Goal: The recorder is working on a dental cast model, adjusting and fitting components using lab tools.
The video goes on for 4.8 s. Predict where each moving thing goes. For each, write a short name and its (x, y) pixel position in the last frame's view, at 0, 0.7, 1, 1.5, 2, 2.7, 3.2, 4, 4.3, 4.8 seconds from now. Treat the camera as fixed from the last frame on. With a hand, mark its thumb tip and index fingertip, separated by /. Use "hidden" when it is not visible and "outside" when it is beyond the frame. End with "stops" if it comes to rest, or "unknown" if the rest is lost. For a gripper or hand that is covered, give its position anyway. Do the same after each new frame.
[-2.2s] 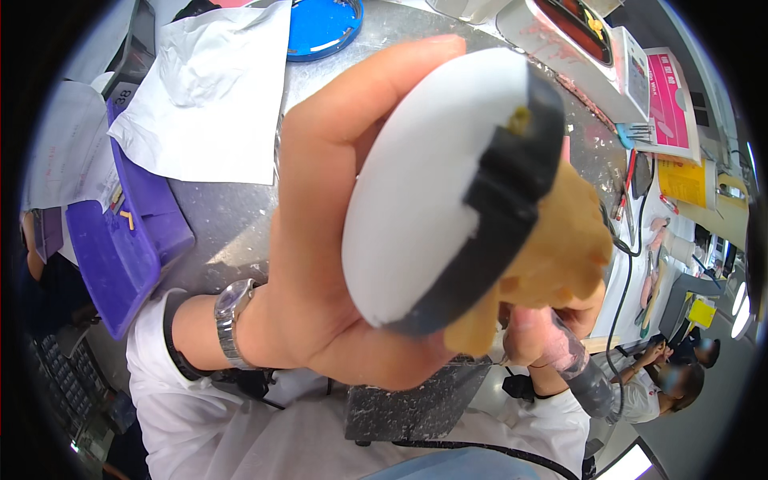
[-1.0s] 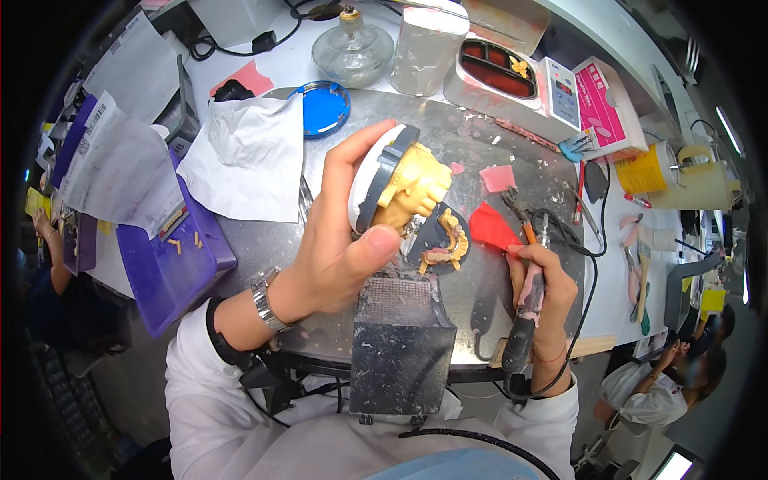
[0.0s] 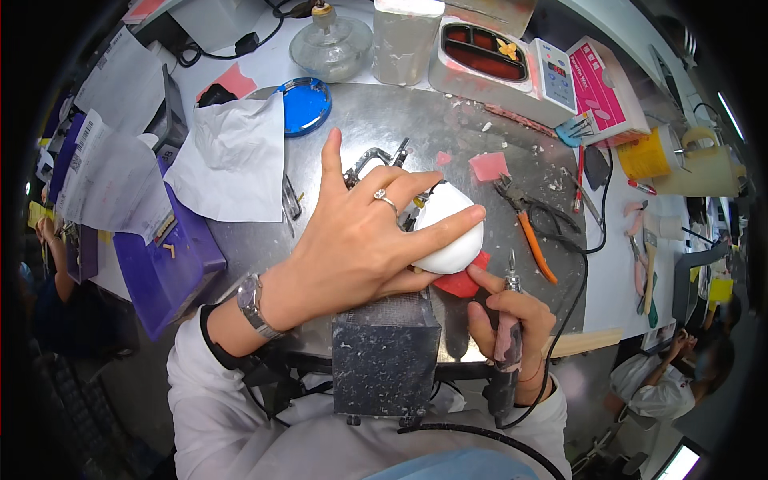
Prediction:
dental articulator with yellow casts: (434, 224) (373, 197) (346, 203) (327, 204) (309, 198) (331, 202) (325, 201) (342, 202) (366, 177) (416, 199)
rotary handpiece with pink grip: (508, 346) (564, 298) (543, 294) (538, 304) (530, 308) (528, 311) (528, 310) (539, 318) (537, 293) (498, 335)
red articulating paper: (463, 276) (479, 216) (479, 216) (479, 216) (479, 216) (479, 216) (479, 216) (479, 216) (489, 218) (449, 261)
left hand: (429, 277)/(474, 220) (330, 202)/(350, 117) (275, 197)/(318, 128) (286, 206)/(320, 133) (253, 279)/(314, 129) (265, 228)/(304, 139) (245, 216)/(329, 135) (307, 200)/(325, 132) (347, 195)/(330, 113) (424, 253)/(441, 168)
right hand: (469, 306)/(492, 299) (537, 253)/(550, 223) (488, 265)/(491, 231) (476, 275)/(498, 268) (477, 278)/(493, 271) (477, 282)/(492, 279) (483, 283)/(501, 274) (475, 284)/(492, 259) (511, 244)/(526, 229) (462, 299)/(472, 283)

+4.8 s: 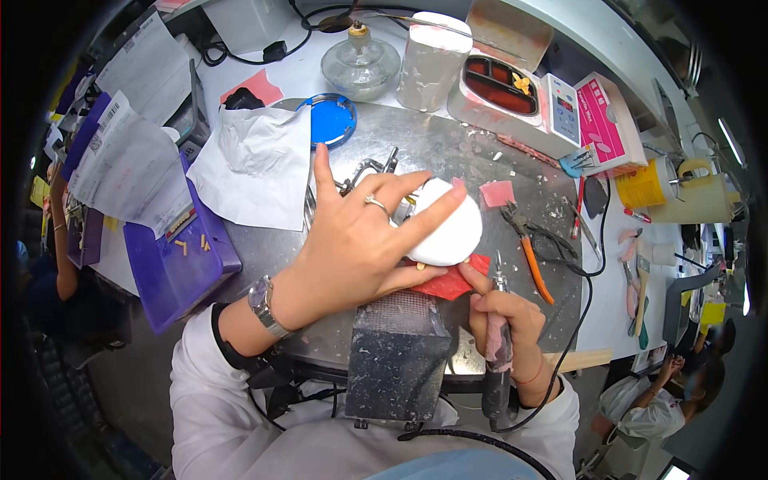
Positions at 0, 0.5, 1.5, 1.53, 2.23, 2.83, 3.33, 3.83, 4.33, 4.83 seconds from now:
dental articulator with yellow casts: (432, 220) (434, 221) (391, 205) (388, 206) (376, 200) (378, 193) (382, 190) (374, 197) (390, 204) (434, 245)
rotary handpiece with pink grip: (498, 348) (494, 342) (566, 308) (568, 306) (520, 298) (516, 297) (506, 296) (483, 327) (518, 301) (529, 300)
red articulating paper: (456, 278) (460, 273) (487, 236) stops
left hand: (434, 270)/(457, 194) (432, 283)/(465, 210) (348, 223)/(368, 140) (342, 217)/(369, 141) (298, 203)/(362, 146) (302, 203)/(372, 140) (283, 203)/(367, 143) (289, 189)/(366, 152) (313, 133)/(370, 125) (422, 318)/(433, 178)
right hand: (466, 314)/(477, 299) (467, 310)/(477, 293) (539, 270)/(544, 243) (540, 273)/(538, 242) (464, 284)/(480, 276) (464, 286)/(483, 273) (461, 282)/(483, 270) (426, 332)/(436, 289) (445, 289)/(504, 245) (475, 283)/(525, 238)

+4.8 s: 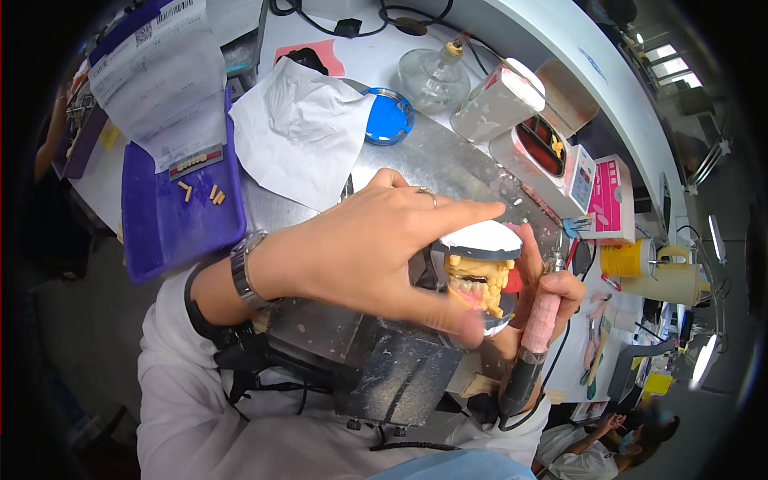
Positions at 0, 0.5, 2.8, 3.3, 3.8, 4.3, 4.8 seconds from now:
dental articulator with yellow casts: (474, 266) (468, 276) (461, 263) (463, 263) (452, 233) (444, 210) (442, 194)
rotary handpiece with pink grip: (538, 330) (527, 343) hidden (523, 321) (565, 330) (563, 340) (564, 341)
left hand: (458, 329)/(493, 210) (418, 304)/(502, 226) (426, 242)/(465, 209) (427, 243)/(466, 208) (470, 216)/(461, 177) (448, 194)/(444, 152) (424, 180)/(430, 148)
right hand: (497, 307)/(542, 280) (459, 316)/(538, 289) unknown

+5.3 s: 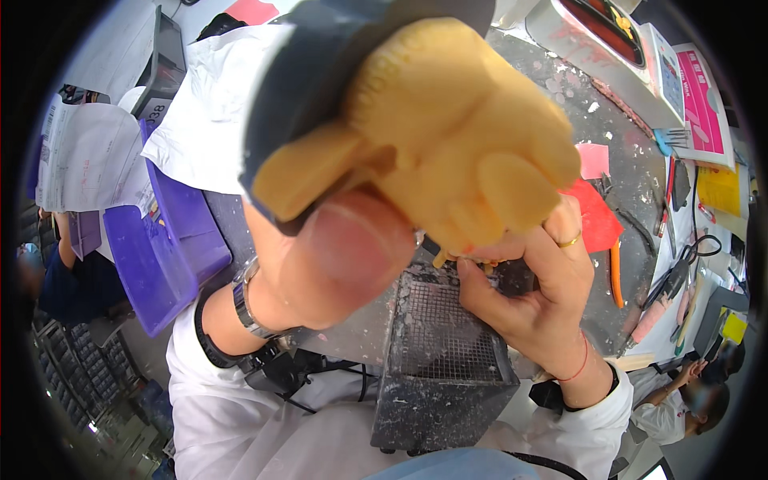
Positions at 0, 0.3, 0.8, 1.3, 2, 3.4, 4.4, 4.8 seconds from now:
dental articulator with yellow casts: (414, 138) (423, 140) (431, 143) (444, 148) (448, 140) (515, 219) (543, 218) (491, 180)
red articulating paper: (593, 216) (593, 216) (593, 216) hidden hidden (551, 259) (569, 258) (593, 231)
left hand: (159, 203)/(309, 66) (156, 212)/(286, 76) (307, 196)/(325, 99) (239, 191)/(294, 92) (241, 178)/(328, 69) (499, 295)/(553, 211) (509, 318)/(522, 117) (380, 241)/(413, 62)
right hand: (479, 265)/(480, 248) (477, 271)/(480, 253) (475, 274)/(481, 251) (466, 270)/(470, 249) (466, 272)/(476, 251) (509, 281)/(517, 279) (546, 269)/(563, 266) (664, 302)/(670, 311)

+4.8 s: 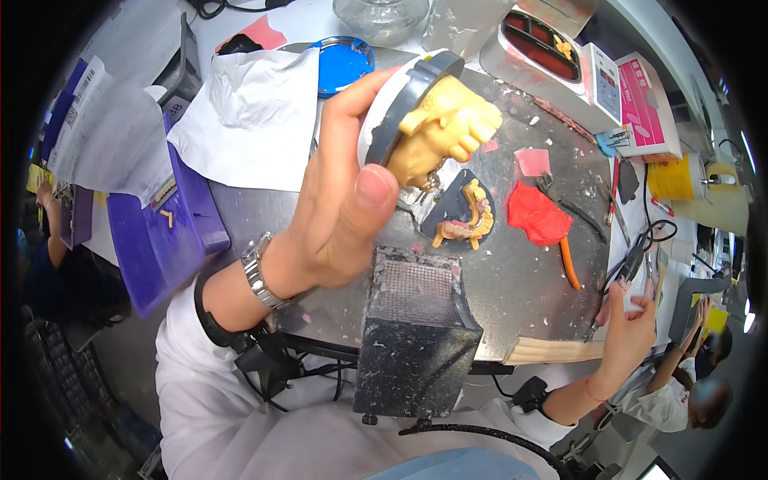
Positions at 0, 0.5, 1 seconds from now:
dental articulator with yellow casts: (434, 156) (418, 175) (414, 181)
rotary handpiece with pink grip: (618, 286) (630, 335) (553, 337)
left hand: (368, 173)/(388, 89) (333, 96)/(386, 97) (310, 133)/(381, 113)
right hand: (622, 284)/(631, 293) (632, 331)/(634, 307) (499, 296)/(548, 284)

